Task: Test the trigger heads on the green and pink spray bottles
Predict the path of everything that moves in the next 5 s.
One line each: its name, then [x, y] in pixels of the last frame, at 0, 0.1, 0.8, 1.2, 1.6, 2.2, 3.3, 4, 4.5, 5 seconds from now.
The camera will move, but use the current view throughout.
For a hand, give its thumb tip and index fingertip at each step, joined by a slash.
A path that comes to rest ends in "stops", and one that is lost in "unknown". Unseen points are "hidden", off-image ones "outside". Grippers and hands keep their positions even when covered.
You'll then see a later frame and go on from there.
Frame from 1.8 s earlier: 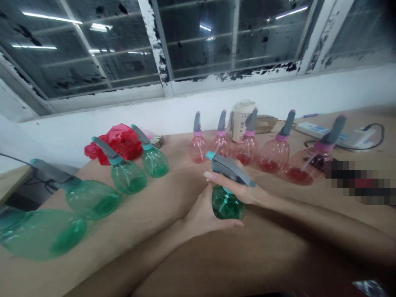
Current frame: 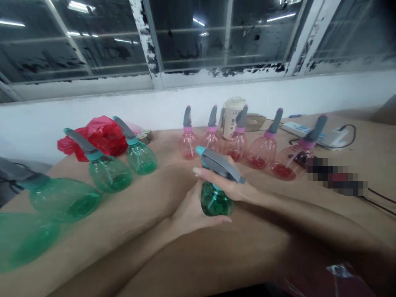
green spray bottle: [217, 191] [218, 191] [218, 190] [219, 191] [219, 192] [219, 194] [219, 195] [212, 187] [181, 179] [168, 154]
left hand: [233, 223]/[218, 171] [233, 223]/[218, 172] [232, 221]/[218, 173] [232, 220]/[217, 172] [232, 222]/[217, 173] [234, 225]/[219, 173] [234, 225]/[218, 172] [225, 219]/[209, 175] [185, 208]/[168, 173] [167, 193]/[163, 180]
right hand: [197, 173]/[203, 178] [198, 173]/[203, 177] [199, 178]/[196, 170] [200, 178]/[191, 163] [197, 174]/[197, 172] [199, 176]/[198, 170] [197, 176]/[204, 180] [202, 200]/[204, 173] [170, 189]/[179, 164] [155, 156]/[174, 144]

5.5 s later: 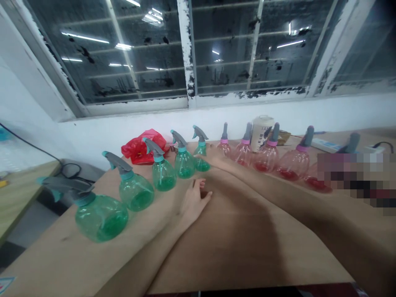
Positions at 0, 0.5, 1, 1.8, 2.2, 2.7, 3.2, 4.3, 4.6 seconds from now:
pink spray bottle: [225, 146] [225, 146] [222, 152] [241, 188] [250, 191] [252, 188] [252, 190] [251, 194] [252, 194]
left hand: [209, 193]/[206, 182] [209, 193]/[207, 183] [209, 190]/[206, 181] [255, 175]/[237, 155] [252, 172]/[251, 167] [259, 170]/[255, 162] [259, 172]/[258, 171] [258, 174]/[257, 177] [261, 173]/[260, 166]
right hand: [194, 154]/[205, 148] [223, 148]/[225, 152] [220, 147]/[224, 150] [239, 206]/[242, 182] [249, 223]/[236, 180] [250, 219]/[239, 173] [249, 223]/[239, 178] stops

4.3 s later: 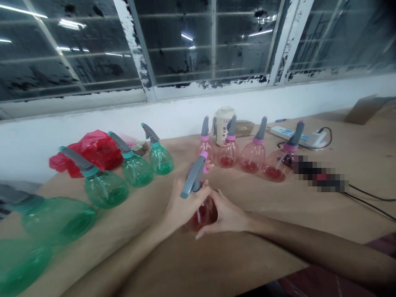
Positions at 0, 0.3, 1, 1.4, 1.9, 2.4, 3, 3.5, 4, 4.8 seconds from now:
left hand: [206, 183]/[207, 186] [208, 181]/[209, 174] [210, 185]/[211, 171] [209, 185]/[210, 171] [214, 184]/[210, 175] [213, 181]/[209, 173] [216, 186]/[214, 168] [216, 182]/[211, 173] [213, 179]/[211, 169] [213, 183]/[212, 173]
right hand: [201, 238]/[195, 184] [199, 242]/[193, 185] [200, 246]/[194, 186] [200, 248]/[194, 187] [199, 248]/[194, 186] [199, 242]/[196, 192] [199, 241]/[196, 195] [199, 241]/[196, 190] [200, 242]/[196, 193] [199, 242]/[196, 190]

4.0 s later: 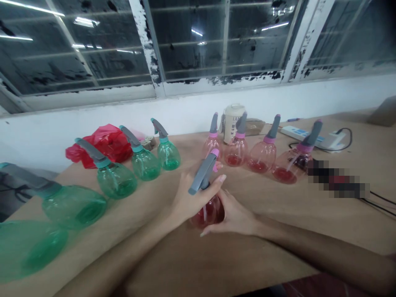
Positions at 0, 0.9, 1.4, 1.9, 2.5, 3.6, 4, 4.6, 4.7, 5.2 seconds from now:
pink spray bottle: [207, 204] [208, 204] [206, 205] [207, 202] [203, 183] [190, 144] stops
pink spray bottle: [212, 143] [212, 143] [212, 143] [212, 143] [212, 143] [212, 143] [212, 143] [211, 147] [213, 155] [226, 195]
left hand: [222, 176]/[220, 166] [221, 180]/[220, 170] [222, 177]/[217, 178] [219, 180]/[211, 160] [205, 171]/[197, 168] [192, 135]/[188, 134] [194, 144]/[183, 130] [204, 207]/[205, 191] [204, 201]/[204, 186] [246, 178]/[230, 151]
right hand: [205, 238]/[202, 190] [204, 237]/[202, 186] [205, 239]/[201, 188] [206, 235]/[203, 186] [207, 207]/[210, 174] [224, 164]/[227, 154] [214, 151]/[222, 138] [206, 150]/[216, 142] [209, 157]/[218, 148] [211, 218]/[223, 186]

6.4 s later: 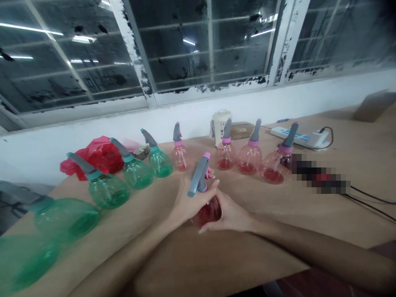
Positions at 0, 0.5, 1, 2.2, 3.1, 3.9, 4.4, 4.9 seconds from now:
pink spray bottle: [205, 204] [207, 202] [207, 202] [207, 201] [208, 202] [201, 197] stops
right hand: [202, 234]/[197, 190] [205, 231]/[201, 187] [203, 234]/[201, 188] [203, 230]/[206, 182] [203, 230]/[203, 188] [210, 217]/[206, 181] [214, 191]/[208, 183] [212, 199]/[208, 181]

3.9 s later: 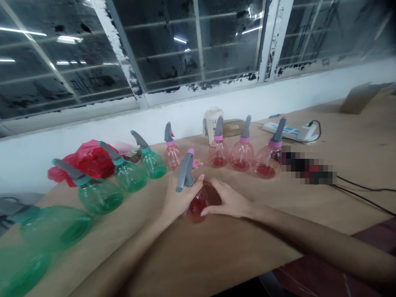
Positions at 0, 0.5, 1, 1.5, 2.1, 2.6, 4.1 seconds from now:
pink spray bottle: [194, 197] [192, 197] [192, 198] [192, 198] [191, 198] [192, 199] [197, 150]
left hand: [202, 175]/[199, 162] [199, 176]/[197, 164] [198, 176]/[196, 169] [198, 176]/[195, 177] [199, 176]/[197, 168] [198, 175]/[196, 174] [196, 134]/[196, 129]
right hand: [203, 216]/[199, 181] [208, 190]/[202, 183] [206, 198]/[202, 181] [207, 199]/[203, 181] [207, 200]/[203, 180] [207, 199]/[204, 182] [217, 173]/[217, 175]

